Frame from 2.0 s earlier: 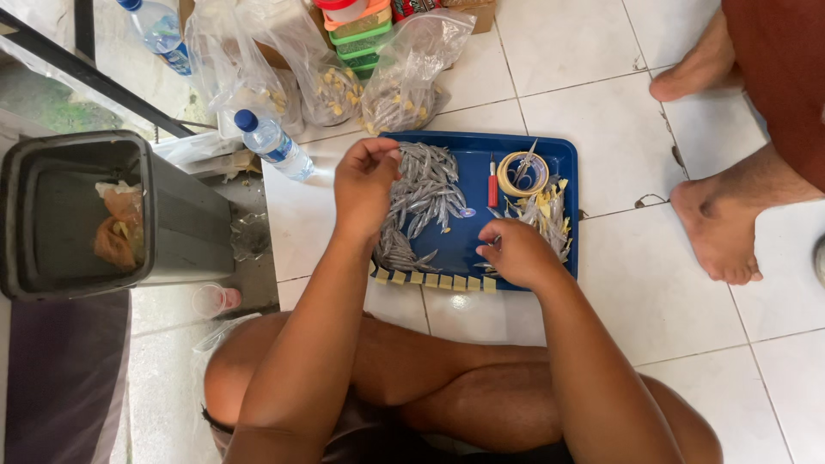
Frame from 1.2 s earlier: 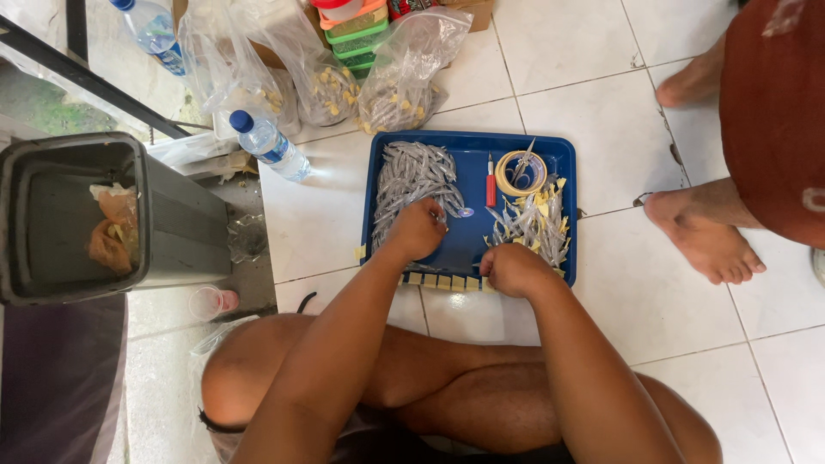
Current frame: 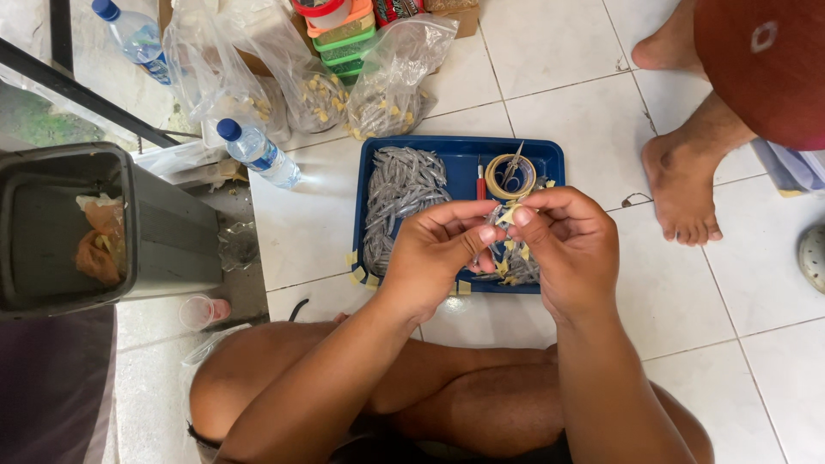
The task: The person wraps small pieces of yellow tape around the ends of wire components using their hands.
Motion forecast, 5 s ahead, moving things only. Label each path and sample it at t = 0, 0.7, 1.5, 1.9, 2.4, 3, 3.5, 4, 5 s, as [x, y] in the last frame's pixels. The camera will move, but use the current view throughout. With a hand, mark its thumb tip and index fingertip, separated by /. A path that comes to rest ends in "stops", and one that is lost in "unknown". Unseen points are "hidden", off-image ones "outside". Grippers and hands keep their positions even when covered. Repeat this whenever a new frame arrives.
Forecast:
translucent gray slender component: [491, 217] [477, 227] [477, 229] [477, 229] [476, 229] [476, 216] [464, 220] [463, 222] [476, 233]
small yellow tape piece: [509, 214] [493, 200] [490, 201] [491, 201] [487, 201] [494, 205] [495, 200] [492, 202] [500, 218]
left hand: [497, 232]/[495, 207] [476, 222]/[482, 205] [477, 222]/[484, 208] [476, 222]/[484, 206] [475, 223]/[482, 211] [476, 221]/[477, 197] [476, 217]/[480, 203] [474, 220]/[481, 207] [484, 232]/[491, 222]
right hand: [517, 212]/[523, 204] [494, 199]/[503, 194] [492, 199]/[500, 193] [491, 198]/[500, 192] [487, 199]/[498, 192] [489, 205]/[509, 184] [498, 209]/[498, 206] [508, 214]/[498, 215] [510, 210]/[510, 216]

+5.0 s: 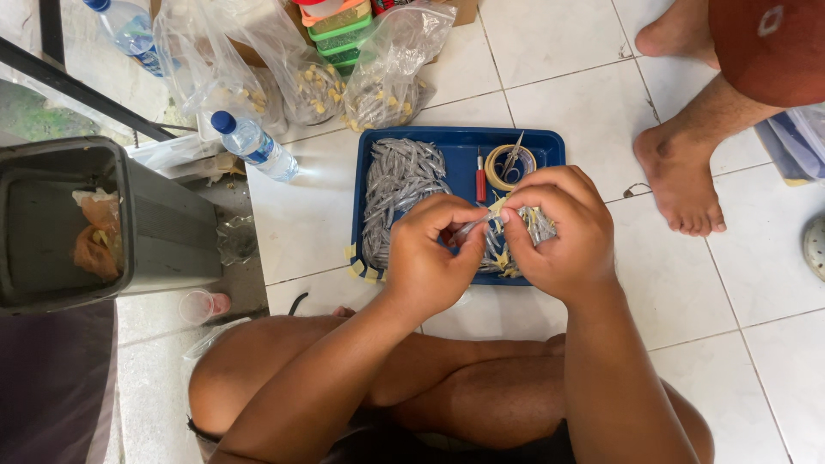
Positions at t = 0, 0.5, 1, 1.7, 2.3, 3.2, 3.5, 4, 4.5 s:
translucent gray slender component: [473, 224] [471, 225] [475, 229] [475, 232] [482, 223] [484, 221] [489, 223] stops
left hand: [482, 224]/[488, 213] [479, 222]/[487, 211] [484, 228]/[492, 216] [483, 229]/[488, 219] [483, 225]/[488, 224] [481, 224]/[489, 226] [486, 226]/[491, 235] stops

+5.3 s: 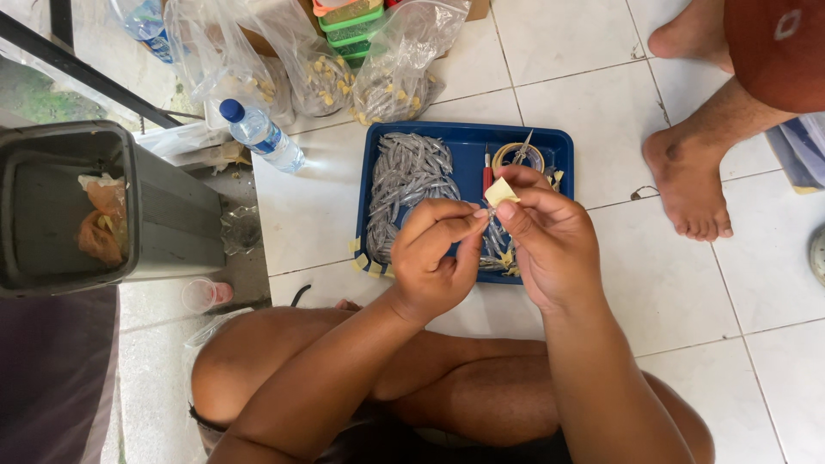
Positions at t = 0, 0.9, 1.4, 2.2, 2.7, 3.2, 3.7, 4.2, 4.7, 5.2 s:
translucent gray slender component: [486, 213] [498, 224] [490, 224] [481, 223] [479, 217] [481, 211] [478, 206] [474, 205] [465, 216] [484, 208]
small yellow tape piece: [500, 193] [510, 229] [501, 231] [493, 235] [491, 228] [497, 215] [495, 207] [494, 198] [498, 201] [497, 206]
left hand: [482, 219]/[488, 215] [472, 213]/[501, 228] [452, 210]/[490, 222] [438, 215]/[483, 219] [440, 214]/[478, 212] [446, 203]/[480, 212] [458, 201]/[480, 209] [459, 198]/[476, 204] [480, 209]/[486, 204] [473, 205]/[487, 213]
right hand: [500, 208]/[494, 210] [516, 221]/[511, 213] [507, 219]/[503, 221] [509, 222]/[496, 232] [502, 216]/[490, 227] [515, 225]/[508, 222] [505, 197]/[503, 186] [497, 204]/[502, 183] [506, 194]/[497, 202] [506, 188]/[498, 207]

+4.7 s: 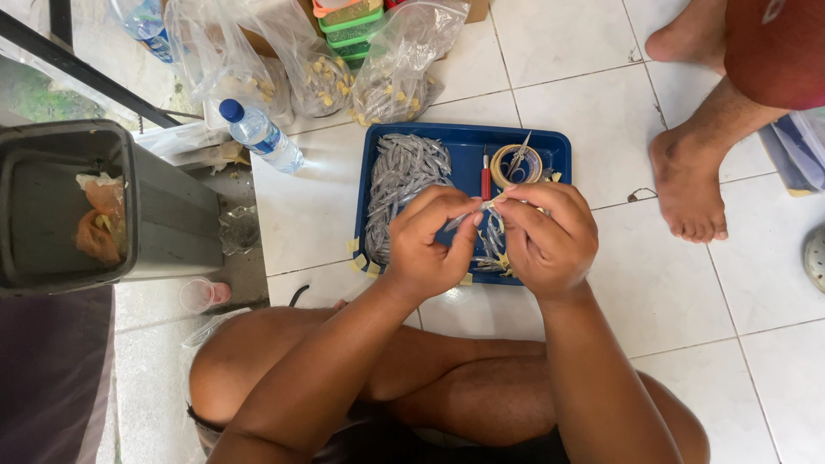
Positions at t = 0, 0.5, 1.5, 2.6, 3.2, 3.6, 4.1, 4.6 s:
translucent gray slender component: [464, 217] [483, 208] [480, 206] [507, 283] [509, 282] [507, 268] [479, 258] [499, 239]
small yellow tape piece: [496, 201] [496, 207] [504, 199] [543, 272] [548, 277] [542, 262] [528, 240] [512, 234]
left hand: [479, 210]/[484, 204] [472, 205]/[486, 213] [475, 207]/[485, 211] [488, 287]/[497, 287] [494, 283]/[501, 284] [497, 273]/[490, 269] [497, 253]/[496, 239] [501, 241]/[505, 237]
right hand: [504, 194]/[495, 203] [504, 189]/[497, 208] [505, 200]/[497, 198] [551, 278]/[534, 272] [559, 286]/[539, 276] [536, 282]/[546, 254] [540, 242]/[549, 239] [539, 221]/[520, 238]

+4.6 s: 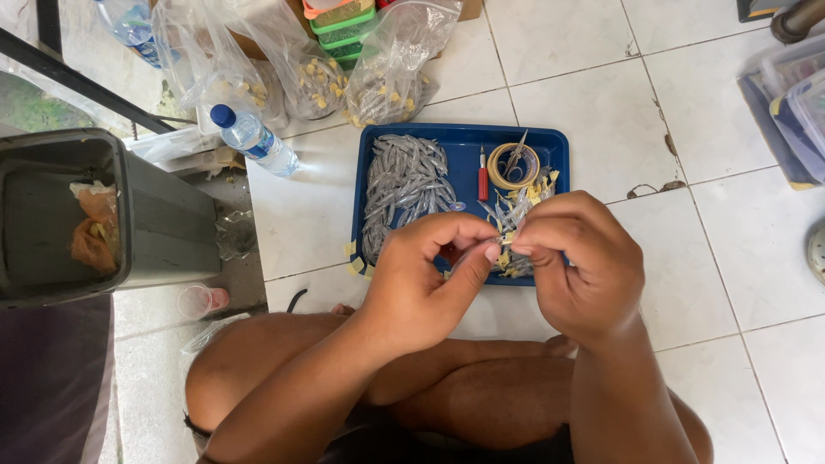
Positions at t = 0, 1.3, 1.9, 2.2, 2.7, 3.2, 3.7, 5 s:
translucent gray slender component: [494, 245] [413, 177] [436, 173] [459, 188] [463, 195] [460, 194] [461, 197] [470, 226]
small yellow tape piece: [507, 240] [418, 150] [435, 153] [462, 166] [467, 170] [465, 170] [469, 175] [482, 229]
red-handled craft knife: [482, 179] [479, 175] [486, 178] [508, 204] [513, 234] [516, 234] [514, 234] [526, 221]
left hand: [495, 247]/[499, 243] [407, 168]/[417, 159] [446, 182]/[439, 165] [472, 199]/[464, 176] [476, 207]/[467, 183] [474, 204]/[464, 182] [476, 206]/[466, 183] [456, 211]/[475, 221]
right hand: [534, 226]/[514, 243] [481, 205]/[478, 187] [484, 200]/[490, 178] [525, 212]/[504, 220] [505, 229]/[502, 209] [510, 230]/[504, 210] [507, 229]/[500, 211] [498, 221]/[494, 218]

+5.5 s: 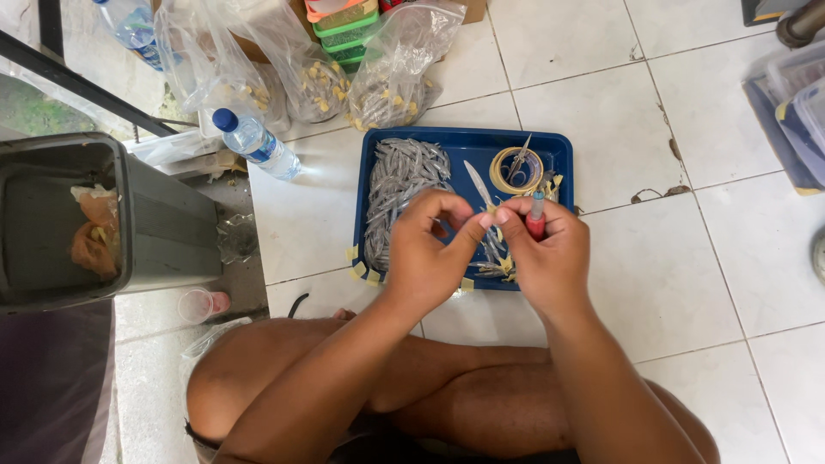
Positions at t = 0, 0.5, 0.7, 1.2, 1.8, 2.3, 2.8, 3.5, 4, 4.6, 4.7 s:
translucent gray slender component: [478, 184] [481, 187] [488, 192] [457, 198] [419, 167] [388, 148] [412, 147] [439, 183] [448, 190] [446, 187] [451, 192]
small yellow tape piece: [491, 211] [476, 221] [482, 219] [473, 224] [504, 239] [471, 283] [445, 319] stops
small yellow tape piece: [467, 284] [467, 284] [467, 284] [467, 284] [467, 284] [467, 284] [467, 284] [467, 284] [464, 286] [485, 244] [505, 226]
red-handled craft knife: [535, 218] [515, 216] [516, 219] [507, 217] [539, 224] [469, 290] [476, 248] [470, 203] [477, 218] stops
left hand: [490, 217]/[469, 216] [479, 220]/[478, 225] [481, 217]/[483, 217] [467, 208]/[470, 212] [429, 181]/[439, 187] [399, 164]/[408, 166] [417, 170]/[415, 167] [443, 197]/[446, 188] [445, 201]/[456, 193] [453, 198]/[455, 177] [457, 204]/[460, 187]
right hand: [507, 210]/[500, 208] [489, 220]/[482, 224] [490, 228]/[484, 228] [484, 227]/[478, 230] [507, 235]/[507, 223] [459, 313]/[464, 302] [478, 261]/[470, 250] [467, 227]/[474, 222] [465, 285]/[463, 286] [488, 246]/[483, 237] [495, 237]/[501, 218]

